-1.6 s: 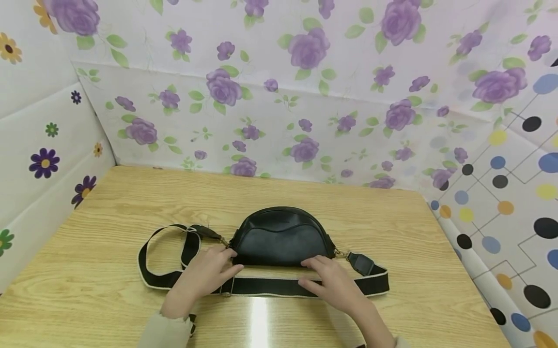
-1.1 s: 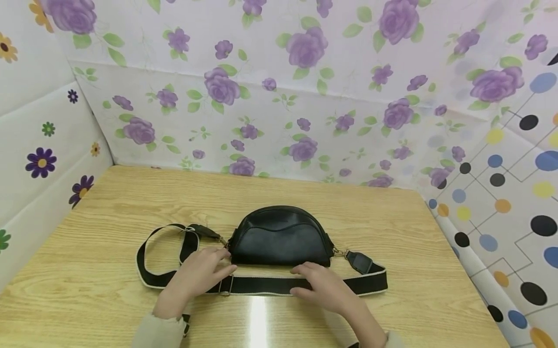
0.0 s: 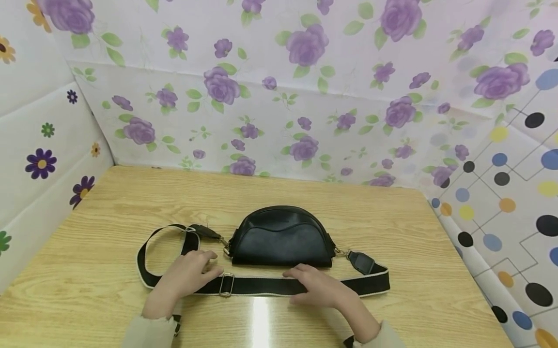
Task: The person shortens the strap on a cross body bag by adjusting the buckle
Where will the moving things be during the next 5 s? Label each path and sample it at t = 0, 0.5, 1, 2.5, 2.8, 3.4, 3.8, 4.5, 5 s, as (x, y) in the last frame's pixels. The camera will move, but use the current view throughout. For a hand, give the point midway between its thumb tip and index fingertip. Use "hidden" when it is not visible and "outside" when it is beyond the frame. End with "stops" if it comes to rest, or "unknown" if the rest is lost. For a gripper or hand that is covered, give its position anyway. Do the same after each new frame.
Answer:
black cross body bag strap with buckle: (243, 285) (243, 285) (242, 290) (239, 298) (238, 287) (242, 280) (246, 281) (250, 283) (253, 273)
left hand: (219, 261) (214, 278) (212, 282) (224, 283) (222, 278) (229, 275) (236, 275) (245, 272) (252, 272)
right hand: (283, 286) (284, 287) (286, 288) (283, 296) (281, 290) (271, 289) (260, 281) (255, 276) (261, 269)

